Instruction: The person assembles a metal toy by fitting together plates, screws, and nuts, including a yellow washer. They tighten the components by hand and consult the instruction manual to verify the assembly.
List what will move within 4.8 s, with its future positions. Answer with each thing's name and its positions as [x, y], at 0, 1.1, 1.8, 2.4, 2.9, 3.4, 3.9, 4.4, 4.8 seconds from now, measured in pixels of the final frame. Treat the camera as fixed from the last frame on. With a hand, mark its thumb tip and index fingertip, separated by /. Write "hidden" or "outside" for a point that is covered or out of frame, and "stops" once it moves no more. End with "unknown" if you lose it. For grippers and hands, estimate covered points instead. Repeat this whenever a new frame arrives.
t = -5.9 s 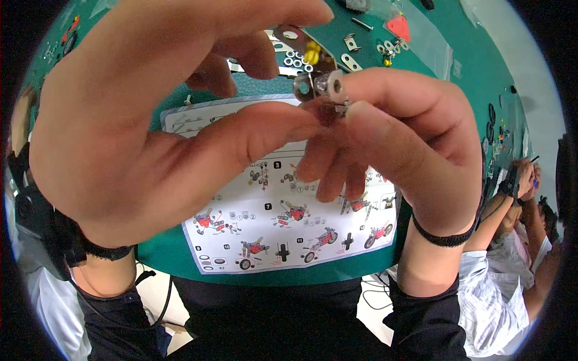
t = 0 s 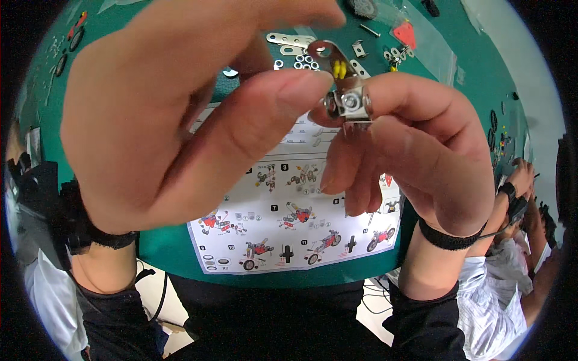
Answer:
metal bracket assembly with yellow washer: [345, 90] [330, 100] [340, 85] [335, 76] [335, 75] [339, 72] [392, 34] [384, 30] [394, 24]
paper instruction sheet: [292, 190] [292, 190] [292, 190] [292, 190] [292, 190] [292, 190] [292, 190] [309, 210] [310, 196]
right hand: [388, 115]/[333, 106] [387, 152]/[332, 102] [375, 117]/[341, 85] [373, 114]/[349, 87] [373, 111]/[352, 89] [375, 107]/[360, 87] [411, 59]/[395, 42] [402, 68]/[393, 45] [409, 67]/[397, 41]

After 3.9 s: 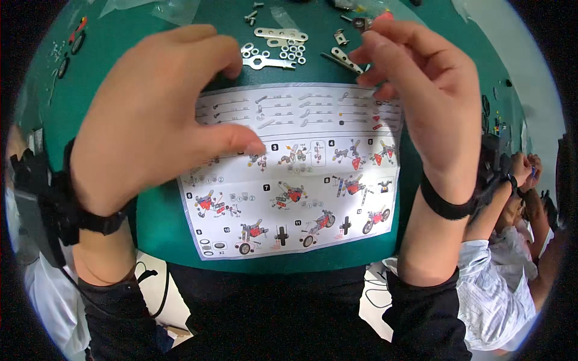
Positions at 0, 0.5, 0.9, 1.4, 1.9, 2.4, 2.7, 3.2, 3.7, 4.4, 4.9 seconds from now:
metal bracket assembly with yellow washer: [359, 22] [349, 18] [356, 11] [490, 14] [481, 16] [434, 13] [394, 22] [412, 14] [412, 18] [314, 68] [289, 114]
paper instruction sheet: [293, 166] [289, 169] [285, 147] [267, 152] [263, 136] [266, 149] [263, 164] [253, 183] [254, 191] [232, 193] [231, 218]
left hand: [235, 134]/[223, 72] [239, 134]/[229, 85] [218, 84]/[235, 44] [140, 51]/[164, 6] [125, 34]/outside [211, 76]/[218, 27] [241, 92]/[232, 72] [249, 60]/[257, 42] [244, 65]/[255, 31] [240, 87]/[248, 20] [244, 93]/[211, 116]
right hand: [376, 39]/[365, 29] [367, 47]/[360, 31] [371, 44]/[362, 26] [498, 61]/[472, 11] [501, 65]/[465, 16] [460, 51]/[417, 19] [426, 65]/[386, 31] [463, 63]/[394, 5] [452, 66]/[395, 22] [322, 125]/[339, 59] [332, 138]/[336, 87]

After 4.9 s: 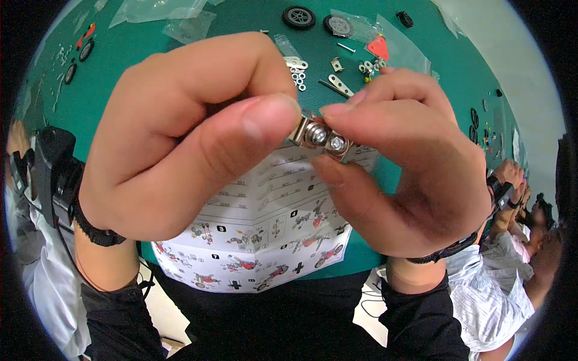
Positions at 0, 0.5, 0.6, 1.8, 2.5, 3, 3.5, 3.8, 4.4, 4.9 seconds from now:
metal bracket assembly with yellow washer: [316, 135] [314, 151] [315, 153] [365, 123] [334, 137] [337, 134] [325, 156] [336, 158] [342, 147] [336, 151]
paper instruction sheet: [256, 224] [253, 249] [253, 251] [270, 225] [272, 220] [277, 224] [272, 238] [277, 230] [277, 222] [280, 226]
left hand: [290, 119]/[244, 132] [293, 124]/[247, 155] [292, 124]/[246, 156] [312, 126]/[290, 76] [293, 133]/[264, 148] [290, 127]/[260, 137] [310, 178]/[301, 158] [322, 201]/[310, 140] [300, 169]/[291, 143] [288, 166]/[259, 169]
right hand: [345, 156]/[356, 116] [347, 162]/[355, 133] [344, 164]/[346, 134] [416, 118]/[357, 115] [377, 100]/[332, 131] [373, 103]/[330, 155] [369, 116]/[333, 178] [366, 114]/[316, 169] [374, 106]/[342, 172] [374, 119]/[354, 173]

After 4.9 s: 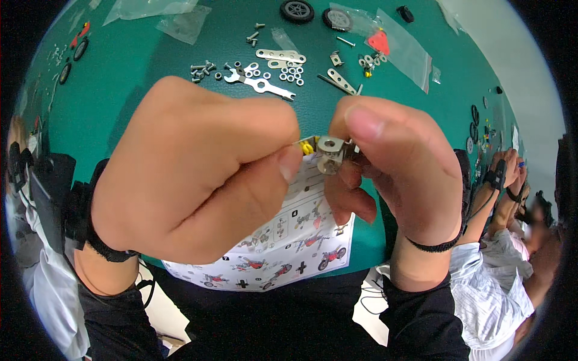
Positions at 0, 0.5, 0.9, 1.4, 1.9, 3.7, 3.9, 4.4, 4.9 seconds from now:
metal bracket assembly with yellow washer: [328, 152] [333, 190] [332, 198] [355, 137] [328, 172] [339, 145] [353, 154] [348, 128] [428, 113]
paper instruction sheet: [271, 230] [280, 264] [274, 274] [275, 226] [285, 229] [284, 229] [284, 230] [277, 231] [269, 215]
left hand: [278, 167]/[248, 171] [295, 217]/[226, 199] [302, 226]/[226, 205] [287, 171]/[268, 144] [301, 201]/[281, 147] [284, 169]/[267, 157] [301, 146]/[275, 145] [282, 121]/[250, 111] [257, 125]/[249, 63]
right hand: [368, 117]/[348, 173] [348, 168]/[342, 213] [366, 169]/[357, 212] [418, 111]/[365, 181] [318, 255]/[352, 170] [370, 146]/[367, 125] [380, 169]/[372, 144] [388, 141]/[366, 132] [493, 123]/[421, 106]

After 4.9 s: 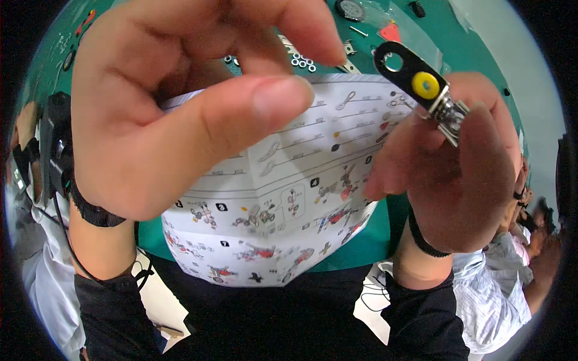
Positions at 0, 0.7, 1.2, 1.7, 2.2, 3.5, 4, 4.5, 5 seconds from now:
metal bracket assembly with yellow washer: [435, 97] [458, 99] [439, 87] [430, 93] [424, 96] [384, 103] [397, 86] [381, 78] [350, 92]
paper instruction sheet: [266, 199] [240, 173] [222, 181] [228, 184] [231, 184] [235, 193] [241, 189] [236, 189] [246, 193]
left hand: [256, 101]/[250, 42] [309, 35]/outside [233, 44]/outside [241, 25]/[273, 7] [244, 29]/[270, 6] [217, 63]/[222, 36] [222, 55]/[226, 30] [221, 52]/[222, 30] [290, 72]/[248, 79]
right hand: [502, 110]/[428, 91] [521, 142]/[434, 95] [491, 80]/[415, 77] [479, 80]/[411, 86] [474, 81]/[409, 89] [460, 86]/[383, 120] [454, 79]/[382, 108] [459, 64]/[380, 102] [432, 74]/[373, 124]

